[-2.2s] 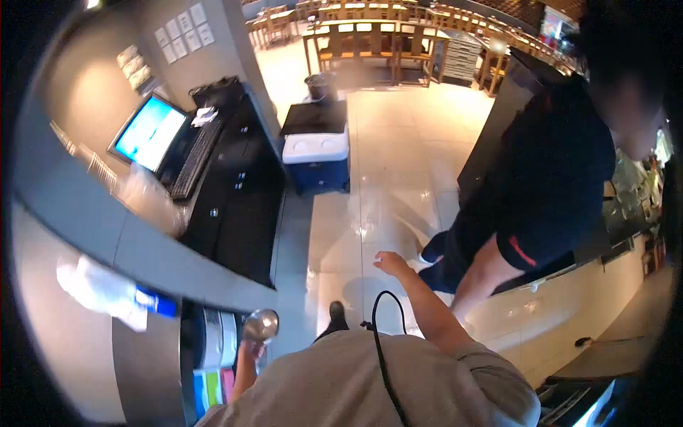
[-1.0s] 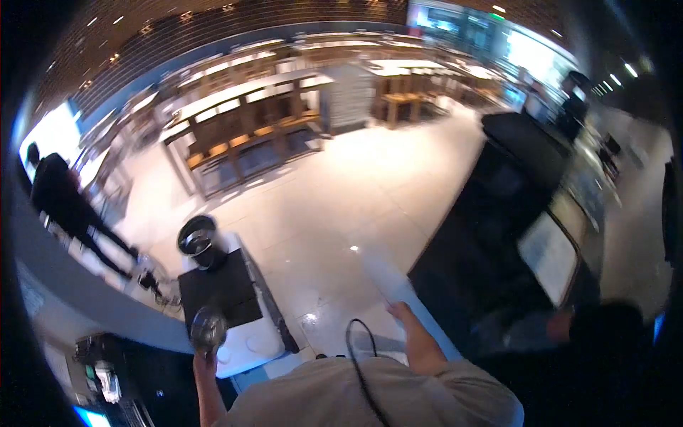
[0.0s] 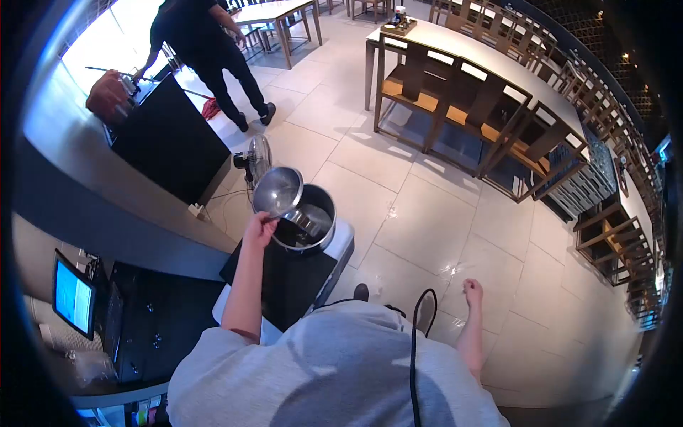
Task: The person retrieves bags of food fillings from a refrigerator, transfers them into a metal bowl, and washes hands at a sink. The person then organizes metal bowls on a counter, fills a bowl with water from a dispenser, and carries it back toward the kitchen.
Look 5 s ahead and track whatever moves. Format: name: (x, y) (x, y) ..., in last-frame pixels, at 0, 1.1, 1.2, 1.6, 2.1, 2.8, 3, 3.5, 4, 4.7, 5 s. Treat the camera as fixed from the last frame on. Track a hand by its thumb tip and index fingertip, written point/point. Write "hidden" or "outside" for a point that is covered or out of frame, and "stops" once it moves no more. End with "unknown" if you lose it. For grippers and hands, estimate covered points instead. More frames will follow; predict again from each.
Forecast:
small stainless steel bowl: (277, 193) (256, 112) (257, 98) (246, 72) (214, 102) (196, 74) (193, 76) (174, 66) (155, 72) (148, 95) (148, 98)
left hand: (266, 212)/(269, 212) (259, 123)/(257, 125) (260, 109)/(256, 110) (249, 78)/(247, 79) (223, 104)/(222, 105) (202, 73)/(203, 73) (200, 74)/(199, 74) (175, 65)/(171, 70) (154, 75)/(151, 78) (148, 98)/(146, 101) (148, 101)/(147, 105)
right hand: (466, 283)/(467, 283) (402, 106)/(403, 106) (403, 110)/(404, 111) (384, 96)/(387, 97) (288, 56)/(287, 57) (251, 49)/(251, 52) (235, 50)/(233, 53) (164, 50)/(162, 52) (135, 75)/(135, 75) (135, 85)/(136, 87) (148, 89)/(148, 90)

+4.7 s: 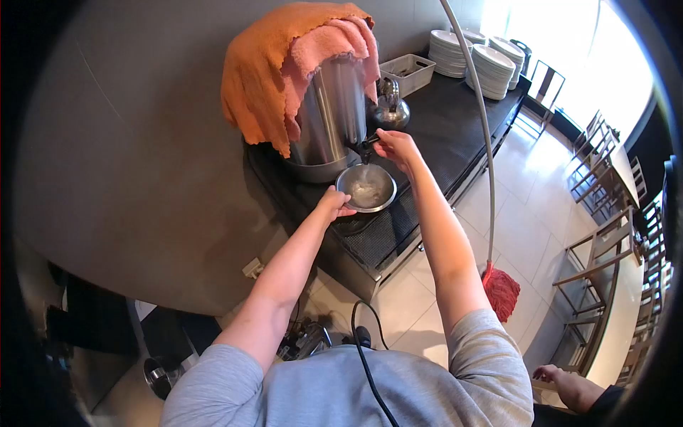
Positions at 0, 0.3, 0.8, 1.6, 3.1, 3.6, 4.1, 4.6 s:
right hand: (378, 133)/(375, 140) (398, 175)/(400, 173) (401, 186)/(400, 186) stops

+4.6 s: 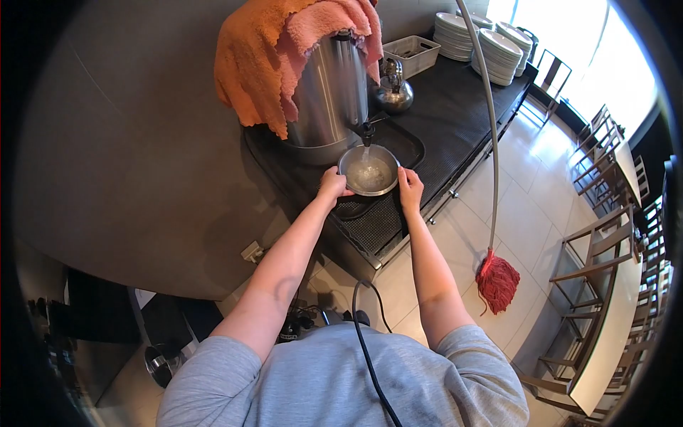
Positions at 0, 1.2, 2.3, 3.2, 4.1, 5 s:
small stainless steel bowl: (369, 171) (368, 171) (366, 171) (367, 171) (367, 172) (215, 349)
left hand: (342, 178)/(348, 171) (302, 337)/(303, 337) (308, 346)/(307, 347) (295, 258)/(296, 251) (341, 176)/(341, 177) (211, 353)/(205, 350)
right hand: (401, 170)/(400, 170) (400, 170)/(400, 171) (400, 170)/(400, 172) (383, 115)/(382, 118) (397, 170)/(398, 167) (248, 313)/(246, 305)

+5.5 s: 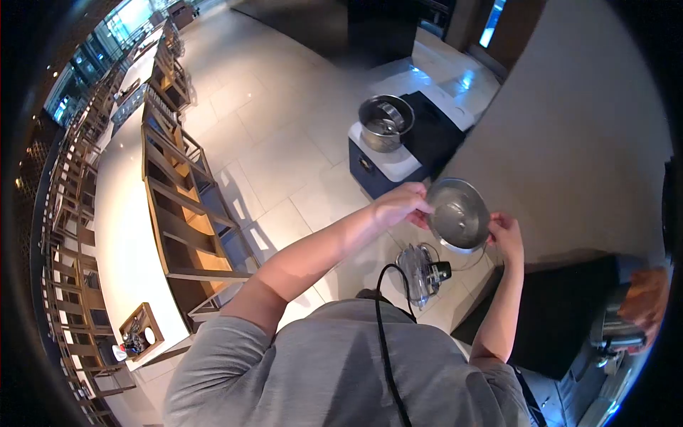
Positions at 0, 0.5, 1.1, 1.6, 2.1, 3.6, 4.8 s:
small stainless steel bowl: (458, 213) (358, 102) (318, 46) (338, 25) (365, 11) (468, 10) (494, 9)
left hand: (433, 207)/(424, 203) (334, 102)/(332, 102) (300, 48)/(308, 44) (323, 22)/(329, 22) (352, 11)/(358, 12) (460, 6)/(464, 8) (490, 6)/(489, 7)
right hand: (491, 222)/(489, 219) (386, 105)/(389, 105) (339, 46)/(342, 45) (354, 26)/(357, 28) (379, 12)/(381, 14) (476, 14)/(477, 15) (520, 30)/(521, 32)

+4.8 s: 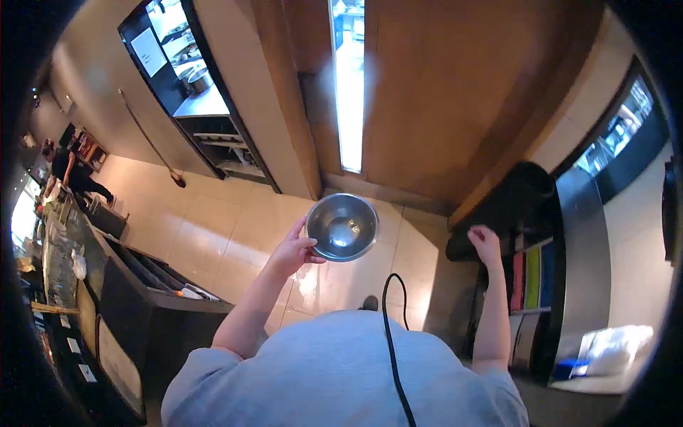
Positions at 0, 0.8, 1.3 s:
small stainless steel bowl: (341, 227) (335, 87) (345, 70)
wooden swing door with narrow window: (432, 101) (401, 23) (407, 26)
left hand: (315, 241)/(311, 215) (322, 90)/(313, 87) (334, 71)/(329, 70)
right hand: (471, 235)/(474, 231) (372, 28)/(378, 16) (384, 30)/(385, 20)

